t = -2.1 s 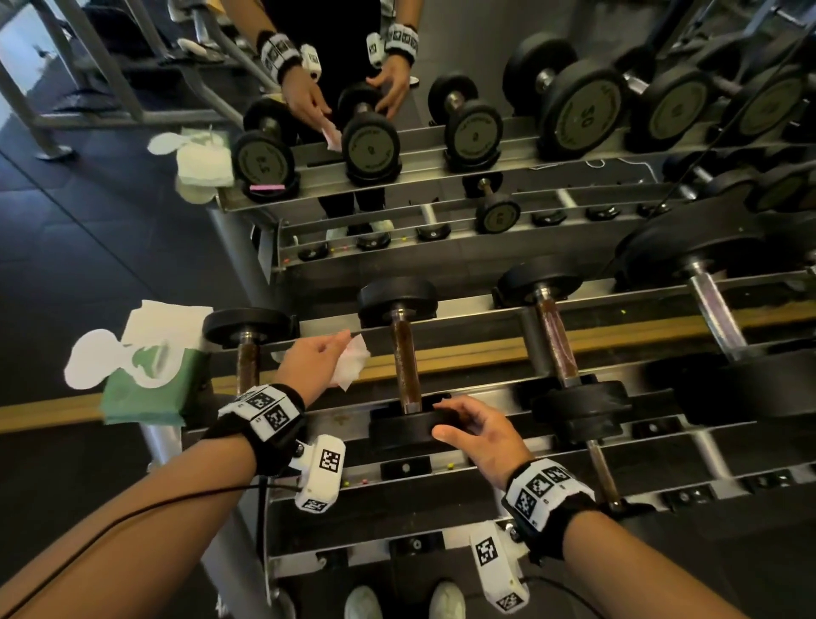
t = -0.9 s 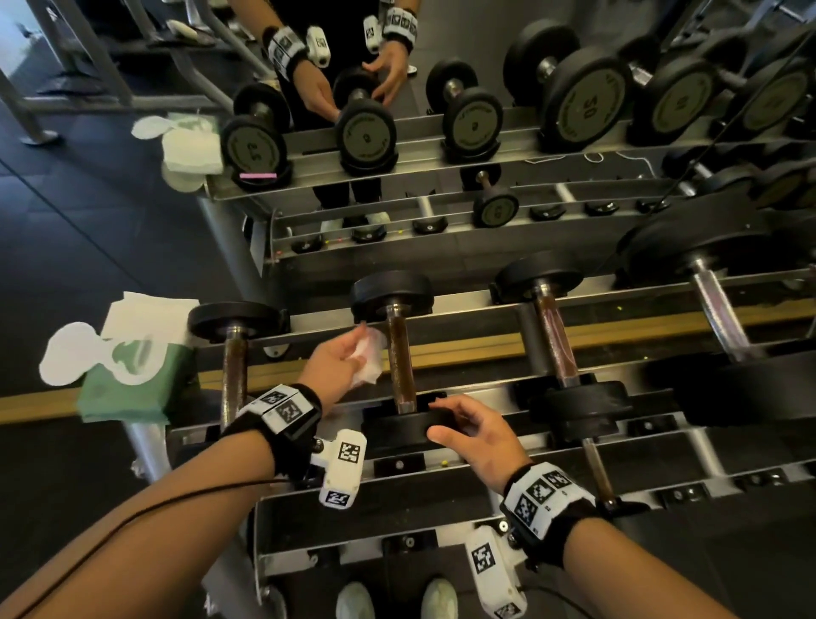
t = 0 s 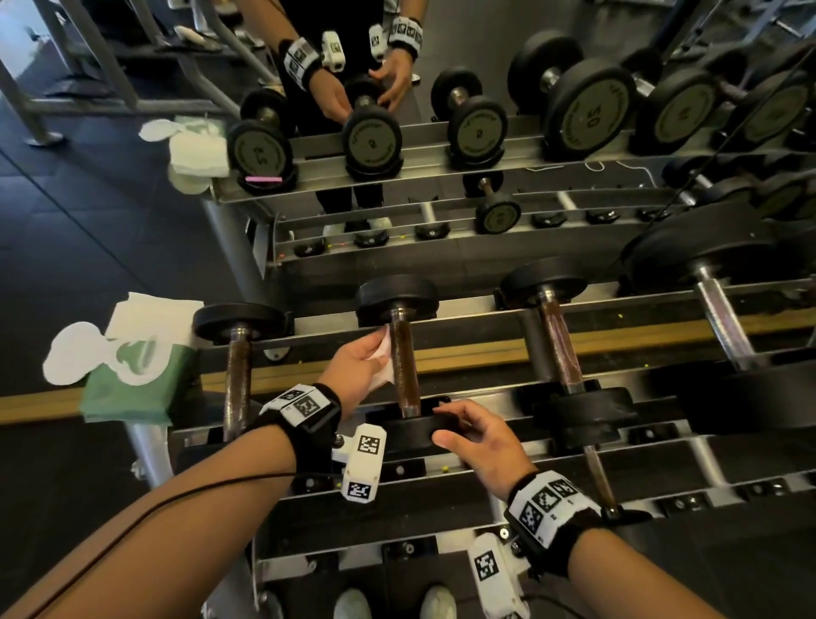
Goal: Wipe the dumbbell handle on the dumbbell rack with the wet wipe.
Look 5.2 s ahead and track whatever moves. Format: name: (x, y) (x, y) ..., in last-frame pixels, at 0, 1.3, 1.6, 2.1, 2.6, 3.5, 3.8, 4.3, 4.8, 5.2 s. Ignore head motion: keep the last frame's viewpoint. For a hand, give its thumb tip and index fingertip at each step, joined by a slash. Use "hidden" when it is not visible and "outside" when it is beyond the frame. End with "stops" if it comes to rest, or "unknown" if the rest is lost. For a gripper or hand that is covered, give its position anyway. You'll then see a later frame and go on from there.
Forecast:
white wet wipe with pink stains: (383, 359) (392, 342) (408, 334) (379, 404) (419, 384) (423, 359) (438, 391) (431, 374) (434, 386) (425, 364)
left hand: (384, 361)/(394, 336) (382, 349)/(405, 324) (393, 368)/(419, 333) (378, 389)/(383, 387) (406, 362)/(394, 346) (404, 437)/(387, 415) stops
right hand: (433, 440)/(433, 415) (433, 438)/(435, 416) (434, 437)/(436, 415) (430, 437)/(432, 413) (425, 370)/(426, 365) (418, 350)/(402, 354) (432, 393)/(419, 390) (419, 359)/(404, 358) (433, 376)/(420, 367) (424, 351)/(406, 335)

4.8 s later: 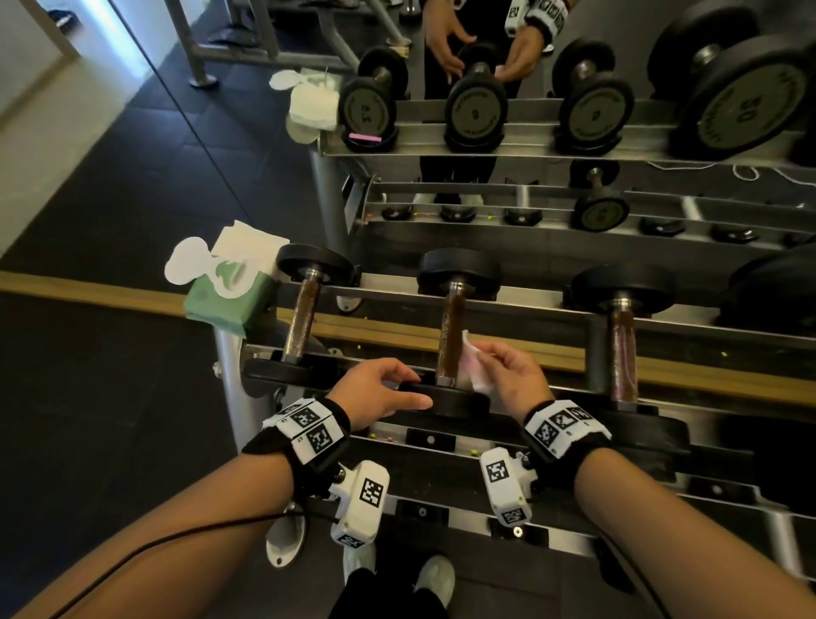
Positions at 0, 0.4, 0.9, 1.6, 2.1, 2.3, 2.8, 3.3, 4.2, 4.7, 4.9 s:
white wet wipe with pink stains: (473, 365) (471, 342) (481, 341) (488, 330) (475, 361) (484, 350) (471, 368) (444, 323) (438, 334) (445, 371) (463, 284)
left hand: (426, 403)/(421, 380) (428, 400)/(421, 379) (430, 402)/(428, 373) (429, 400)/(424, 374) (428, 401)/(425, 375) (429, 402)/(426, 375) (430, 402)/(427, 375) (429, 401)/(412, 356) (428, 402)/(395, 352) stops
right hand: (474, 355)/(464, 343) (473, 330)/(459, 310) (482, 331)/(472, 319) (492, 324)/(479, 313) (467, 355)/(455, 346) (489, 344)/(471, 330) (470, 365)/(452, 355) (454, 364)/(438, 335) (461, 343)/(447, 320) (466, 369)/(449, 344) (490, 294)/(479, 263)

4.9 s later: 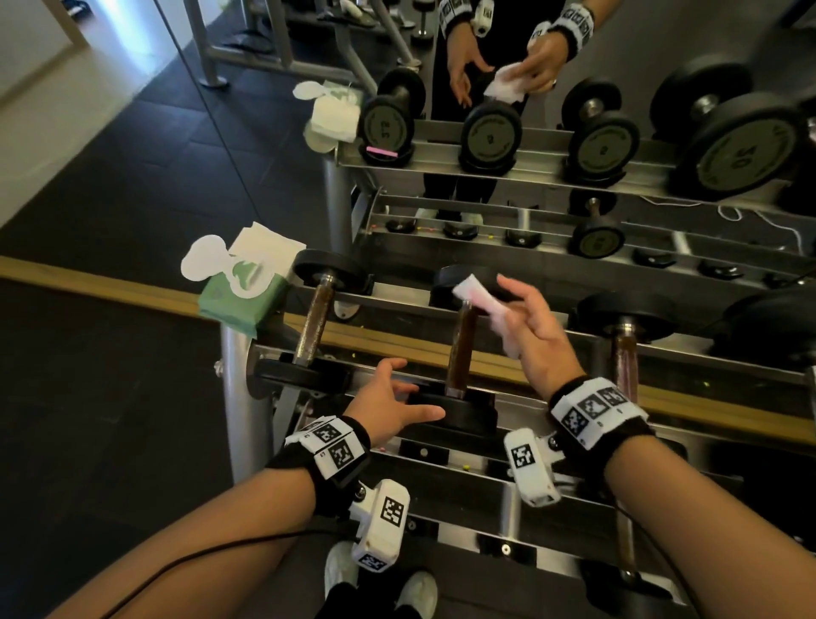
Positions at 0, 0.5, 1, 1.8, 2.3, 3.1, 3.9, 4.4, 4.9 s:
white wet wipe with pink stains: (482, 300) (454, 378) (473, 356) (581, 391) (694, 408) (649, 373) (649, 362) (648, 410) (658, 354)
left hand: (438, 412)/(405, 359) (440, 412)/(408, 361) (441, 412)/(411, 363) (486, 396)/(479, 351) (651, 459)/(596, 405) (642, 457)/(564, 397) (640, 457)/(566, 401) (643, 458)/(568, 395) (649, 459)/(570, 401)
right hand: (508, 312)/(500, 281) (480, 399)/(456, 376) (463, 357)/(456, 339) (609, 396)/(588, 367) (714, 410)/(699, 387) (652, 365)/(630, 344) (656, 371)/(634, 348) (661, 426)/(634, 424) (658, 363)/(636, 356)

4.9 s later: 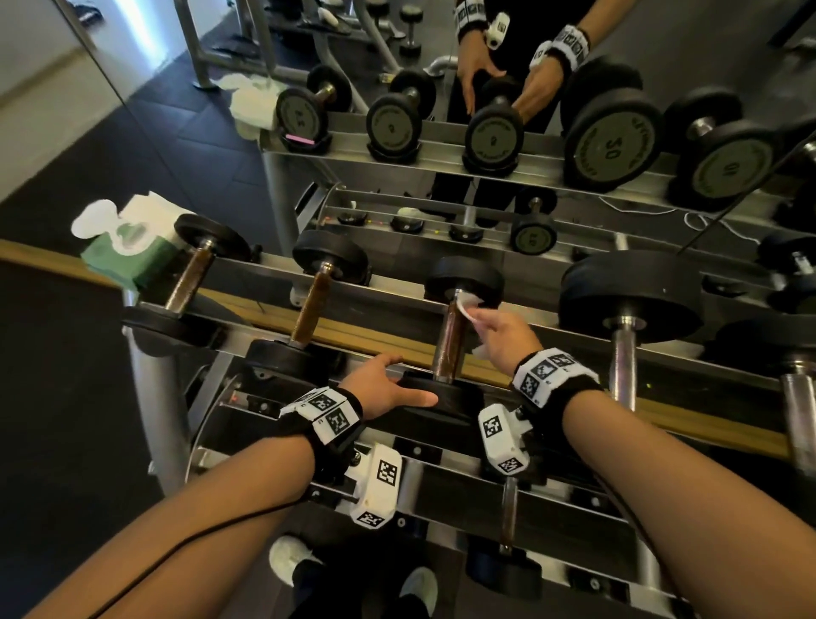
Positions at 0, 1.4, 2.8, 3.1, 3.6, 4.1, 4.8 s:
white wet wipe with pink stains: (471, 314) (435, 349) (439, 325) (438, 361) (472, 335) (484, 335) (474, 367)
left hand: (436, 402)/(401, 358) (433, 399)/(404, 358) (431, 402)/(418, 388) (432, 402)/(422, 390) (431, 403)/(421, 392) (433, 403)/(418, 387) (430, 401)/(410, 376)
right hand: (470, 322)/(453, 315) (455, 364)/(433, 361) (459, 328)/(442, 318) (460, 369)/(440, 368) (486, 326)/(473, 325) (489, 326)/(486, 307) (471, 354)/(459, 353)

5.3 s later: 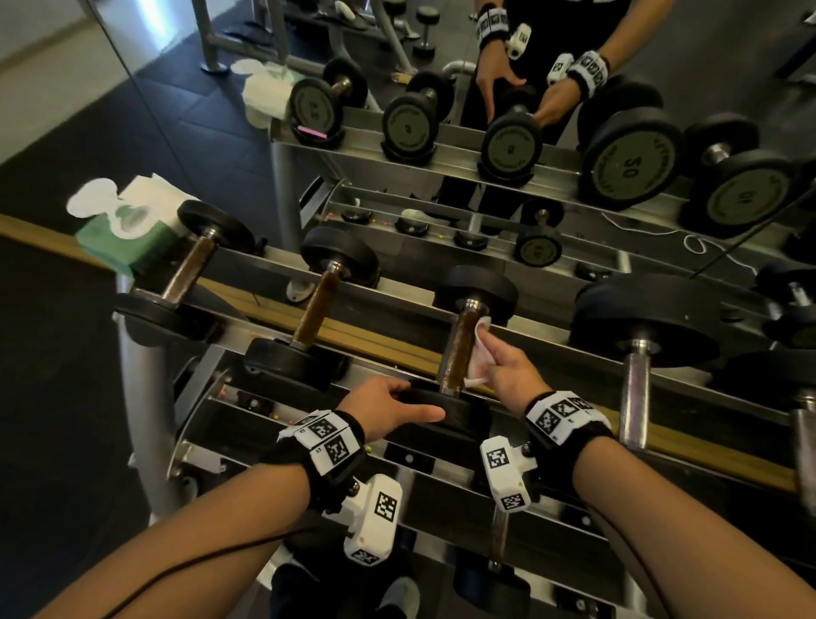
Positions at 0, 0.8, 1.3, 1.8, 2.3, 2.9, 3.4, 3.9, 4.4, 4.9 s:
white wet wipe with pink stains: (481, 354) (479, 344) (503, 333) (454, 371) (466, 349) (438, 361) (423, 334) (441, 345) (436, 336) (425, 368)
left hand: (438, 413)/(419, 390) (439, 411)/(417, 387) (438, 415)/(425, 396) (441, 412)/(428, 397) (441, 374)/(424, 319) (422, 338)/(431, 346) (417, 317)/(426, 321) (440, 333)/(453, 339) (437, 318)/(450, 325) (425, 357)/(441, 367)
right hand: (477, 357)/(468, 328) (468, 358)/(460, 340) (489, 329)/(490, 318) (459, 392)/(442, 391) (481, 354)/(465, 338) (459, 349)/(456, 329) (449, 424)/(457, 391) (452, 424)/(464, 402) stops

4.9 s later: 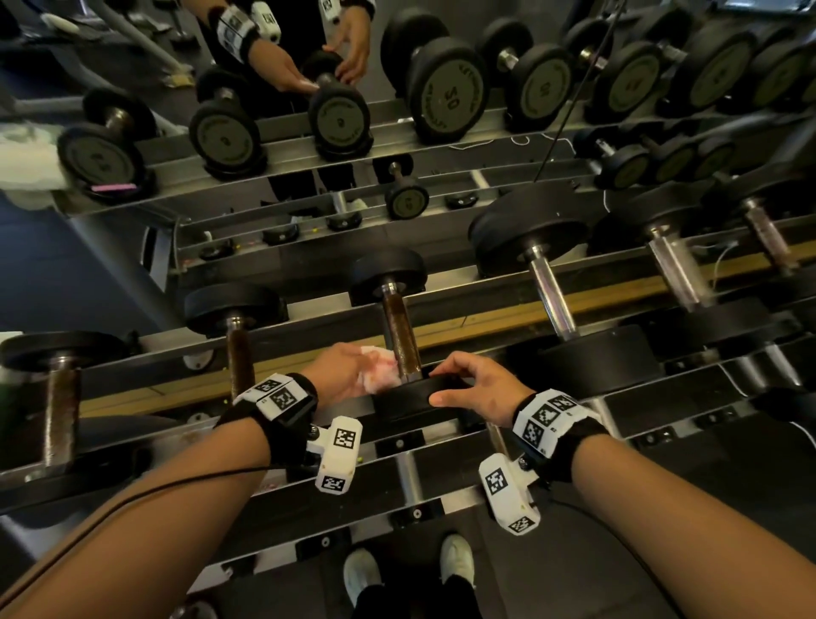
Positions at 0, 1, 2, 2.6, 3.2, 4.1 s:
white wet wipe with pink stains: (379, 369) (354, 322) (362, 333) (387, 360) (516, 323) (545, 293)
left hand: (374, 359)/(392, 360) (358, 315)/(370, 320) (364, 323)/(375, 320) (376, 352)/(395, 349) (512, 319)/(526, 313) (550, 288)/(563, 302)
right hand: (430, 402)/(430, 380) (431, 403)/(429, 380) (432, 402)/(431, 378) (432, 399)/(428, 378) (612, 352)/(598, 331) (610, 344)/(603, 330)

